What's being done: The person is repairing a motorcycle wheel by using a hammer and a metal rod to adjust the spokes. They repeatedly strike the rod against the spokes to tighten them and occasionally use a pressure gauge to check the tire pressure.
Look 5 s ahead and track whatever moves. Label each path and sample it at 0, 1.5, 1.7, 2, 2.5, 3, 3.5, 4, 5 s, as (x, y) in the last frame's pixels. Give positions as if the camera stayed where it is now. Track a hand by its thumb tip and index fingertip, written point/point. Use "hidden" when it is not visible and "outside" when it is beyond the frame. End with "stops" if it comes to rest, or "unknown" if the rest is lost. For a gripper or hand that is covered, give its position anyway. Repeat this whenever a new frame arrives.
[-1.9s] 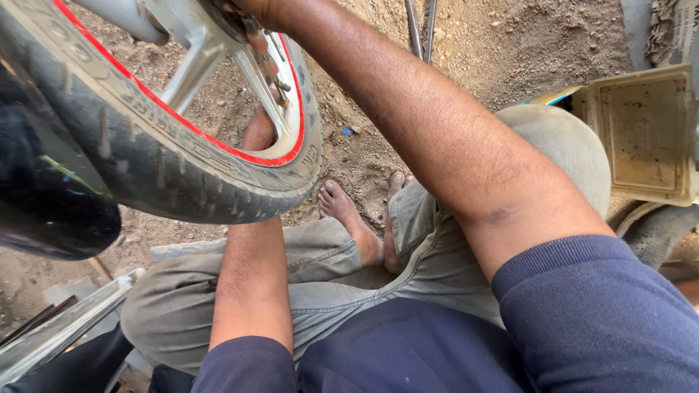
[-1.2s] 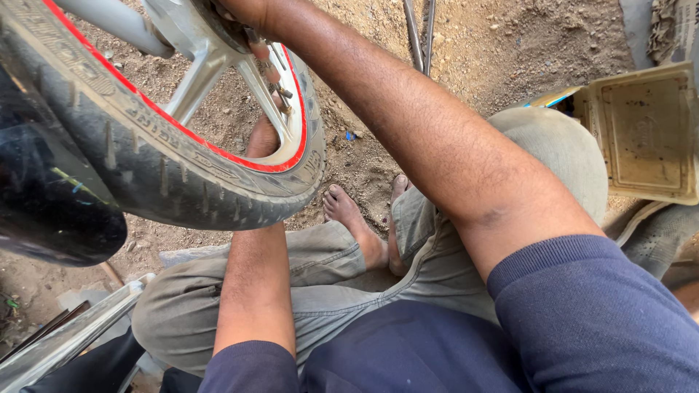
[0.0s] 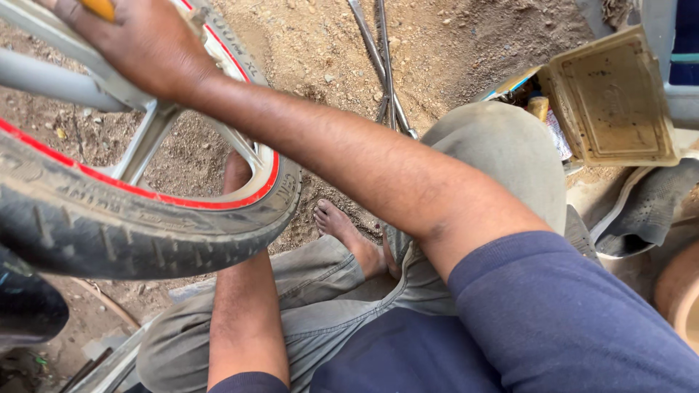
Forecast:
left hand: (256, 147)/(260, 146) (241, 143)/(235, 134) (240, 144)/(232, 135) (237, 143)/(224, 133) (253, 127)/(234, 115) (244, 145)/(214, 130) (253, 152)/(216, 137) (256, 150)/(233, 130) (230, 164)/(233, 152)

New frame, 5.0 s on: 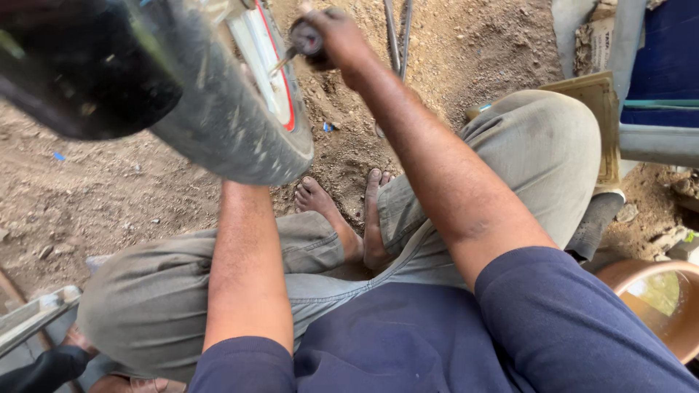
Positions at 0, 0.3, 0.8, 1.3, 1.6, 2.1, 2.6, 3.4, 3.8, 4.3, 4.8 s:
round tire pressure gauge: (307, 39) (346, 66) (365, 147) (363, 160) (359, 170) (358, 168) (370, 156) (372, 148) (363, 144) (365, 152) (360, 151)
left hand: (252, 92)/(252, 86) (307, 134)/(322, 148) (354, 117)/(372, 130) (363, 139)/(365, 149) (359, 148)/(361, 158) (358, 146)/(354, 154) (376, 132)/(369, 154) (375, 125)/(370, 144) (360, 119)/(362, 127) (361, 119)/(360, 125) (360, 114)/(357, 123)
right hand: (309, 9)/(306, 22) (330, 59)/(348, 57) (563, 105)/(579, 74) (602, 320)/(623, 334) (594, 322)/(604, 330) outside (301, 87)/(295, 97) (308, 74)/(298, 76) (384, 15)/outside (398, 112)/(412, 118) (399, 120)/(408, 121)

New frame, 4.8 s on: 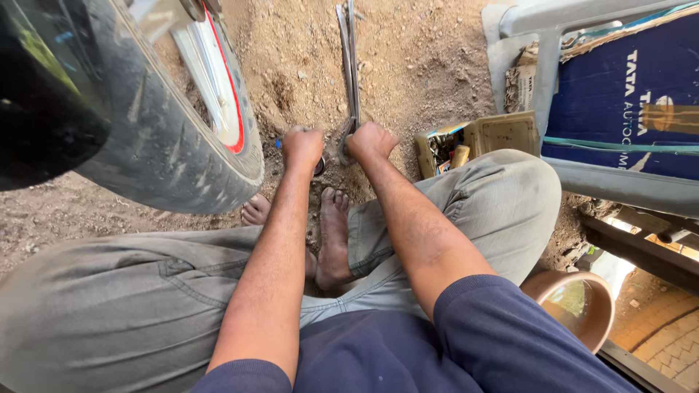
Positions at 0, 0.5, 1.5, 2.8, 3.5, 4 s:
yellow air hose with inflator nozzle: hidden hidden outside (180, 207) stops
round tire pressure gauge: (317, 166) (323, 160) hidden hidden (320, 203) (323, 203)
bunch of metal tire levers: (351, 82) (351, 93) (357, 118) (282, 115) (269, 118) (292, 109)
plastic toolbox with hinged lid: (478, 142) (478, 142) (478, 142) (470, 169) (447, 178) (443, 180)
left hand: (318, 131)/(315, 139) (332, 112)/(325, 132) (375, 147)/(356, 152) (351, 130)/(345, 140) (349, 142)/(327, 133) (364, 138)/(335, 139)
right hand: (354, 140)/(363, 141) (346, 133)/(357, 151) outside (524, 191)/(527, 197) (463, 186)/(476, 186) (467, 187)/(482, 184)

